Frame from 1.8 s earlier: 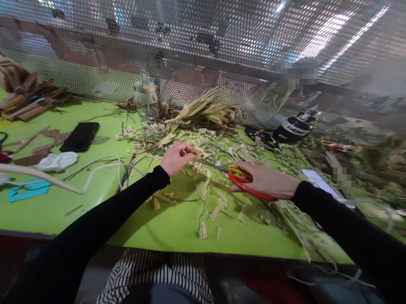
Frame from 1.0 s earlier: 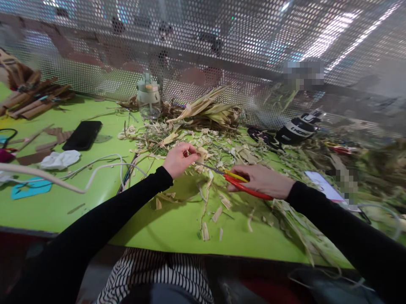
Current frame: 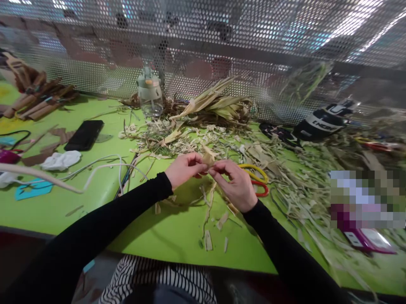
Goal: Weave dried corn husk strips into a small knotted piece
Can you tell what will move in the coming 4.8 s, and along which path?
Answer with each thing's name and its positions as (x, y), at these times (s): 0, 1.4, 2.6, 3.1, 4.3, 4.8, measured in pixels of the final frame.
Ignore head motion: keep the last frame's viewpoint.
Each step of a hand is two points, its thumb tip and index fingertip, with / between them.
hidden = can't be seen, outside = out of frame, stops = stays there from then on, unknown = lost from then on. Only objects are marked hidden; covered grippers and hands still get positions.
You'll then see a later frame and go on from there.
small dried corn husk piece: (208, 159) (206, 162) (213, 163) (219, 164) (220, 166) (211, 161)
left hand: (208, 167)/(204, 166) (208, 170)/(204, 170) (208, 174)/(205, 169) (214, 175)/(211, 168) (219, 175)/(213, 173) (213, 172)/(208, 173)
right hand: (212, 170)/(213, 172) (213, 176)/(210, 175) (215, 177)/(214, 179) (215, 175)/(215, 175) (217, 175)/(225, 170) (216, 176)/(214, 177)

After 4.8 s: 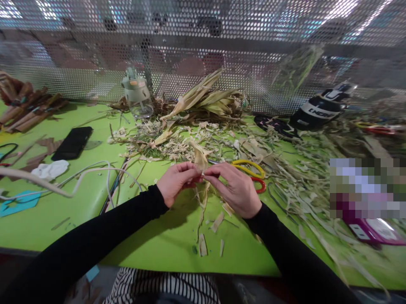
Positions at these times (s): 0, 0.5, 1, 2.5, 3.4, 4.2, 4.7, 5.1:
small dried corn husk piece: (200, 160) (210, 166) (207, 164) (207, 163) (205, 163) (209, 162) (205, 165) (207, 165)
left hand: (204, 171)/(198, 173) (212, 177)/(203, 174) (205, 172)/(203, 169) (207, 173)/(200, 174) (207, 171)/(202, 175) (214, 179)/(204, 174) (207, 175)/(200, 173) (208, 172)/(203, 172)
right hand: (207, 175)/(205, 176) (209, 174)/(215, 172) (210, 171)/(210, 171) (210, 176)/(209, 179) (210, 177)/(211, 170) (212, 174)/(213, 177) (210, 176)/(213, 168) (211, 172)/(212, 170)

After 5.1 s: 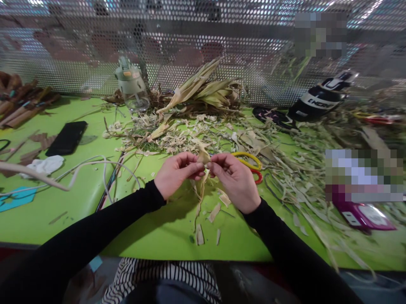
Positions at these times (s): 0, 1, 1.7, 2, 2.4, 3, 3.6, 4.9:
small dried corn husk piece: (204, 157) (202, 158) (206, 168) (209, 178) (201, 166) (213, 167) (206, 160) (208, 160)
left hand: (205, 164)/(200, 164) (205, 166)/(198, 166) (212, 180)/(197, 177) (214, 194)/(201, 187) (212, 171)/(197, 174) (209, 176)/(207, 175) (208, 165)/(199, 169) (209, 169)/(202, 174)
right hand: (208, 164)/(209, 162) (205, 165)/(207, 168) (208, 161)/(212, 174) (211, 159)/(206, 171) (204, 169)/(202, 169) (210, 167)/(212, 167) stops

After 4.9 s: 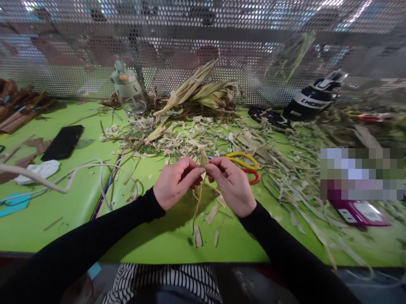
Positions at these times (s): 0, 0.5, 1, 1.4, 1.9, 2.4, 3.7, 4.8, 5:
small dried corn husk piece: (204, 160) (202, 174) (208, 170) (209, 169) (206, 170) (205, 168) (203, 169) (204, 167) (204, 165)
left hand: (205, 170)/(199, 175) (211, 178)/(196, 178) (211, 180)/(197, 178) (210, 179)/(198, 177) (205, 173)/(198, 175) (201, 172)/(200, 174) (205, 170)/(198, 171) (204, 168)/(197, 170) (206, 172)/(199, 166)
right hand: (206, 165)/(207, 169) (199, 170)/(207, 175) (208, 174)/(207, 174) (212, 175)/(214, 166) (208, 175)/(206, 172) (206, 173)/(214, 177) (206, 171)/(205, 169) (204, 170)/(206, 171) (207, 168)/(210, 171)

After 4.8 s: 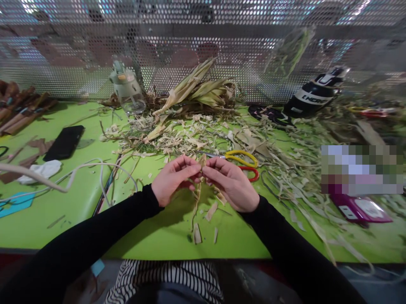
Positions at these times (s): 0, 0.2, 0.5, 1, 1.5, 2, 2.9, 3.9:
scissors with red and yellow handles: (237, 162) (237, 162) (237, 162) (230, 161) (223, 158) (214, 167) (214, 169) (243, 158)
small dried corn husk piece: (202, 165) (203, 163) (198, 166) (187, 156) (179, 149) (180, 148) (182, 150) (196, 164)
left hand: (202, 166)/(196, 168) (204, 170)/(198, 164) (199, 166)/(194, 167) (184, 152)/(178, 153) (176, 143)/(170, 145) (177, 143)/(174, 145) (183, 149)/(180, 150) (201, 166)/(195, 165)
right hand: (203, 168)/(204, 169) (205, 166)/(209, 169) (202, 168)/(203, 173) (232, 166)/(236, 159) (219, 162)/(230, 158) (204, 174)/(215, 167) (202, 174)/(214, 172) (200, 167)/(202, 167)

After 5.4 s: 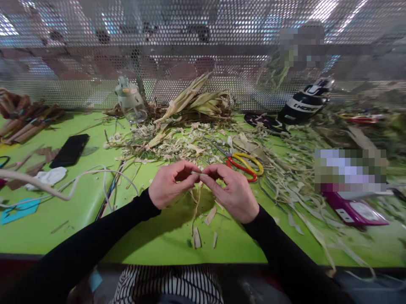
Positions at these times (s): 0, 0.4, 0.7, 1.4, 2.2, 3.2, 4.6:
small dried corn husk piece: (199, 171) (200, 181) (195, 177) (200, 176) (196, 179) (192, 182) (250, 144)
left hand: (200, 176)/(199, 173) (200, 182)/(200, 180) (200, 177)/(192, 176) (200, 180)/(199, 176) (199, 184)/(195, 179) (192, 186)/(190, 183) (132, 164)/(134, 160)
right hand: (202, 176)/(202, 176) (203, 181)/(205, 181) (200, 177)/(200, 180) (200, 175)/(201, 176) (198, 182)/(199, 177) (195, 183)/(194, 182) (248, 146)/(256, 143)

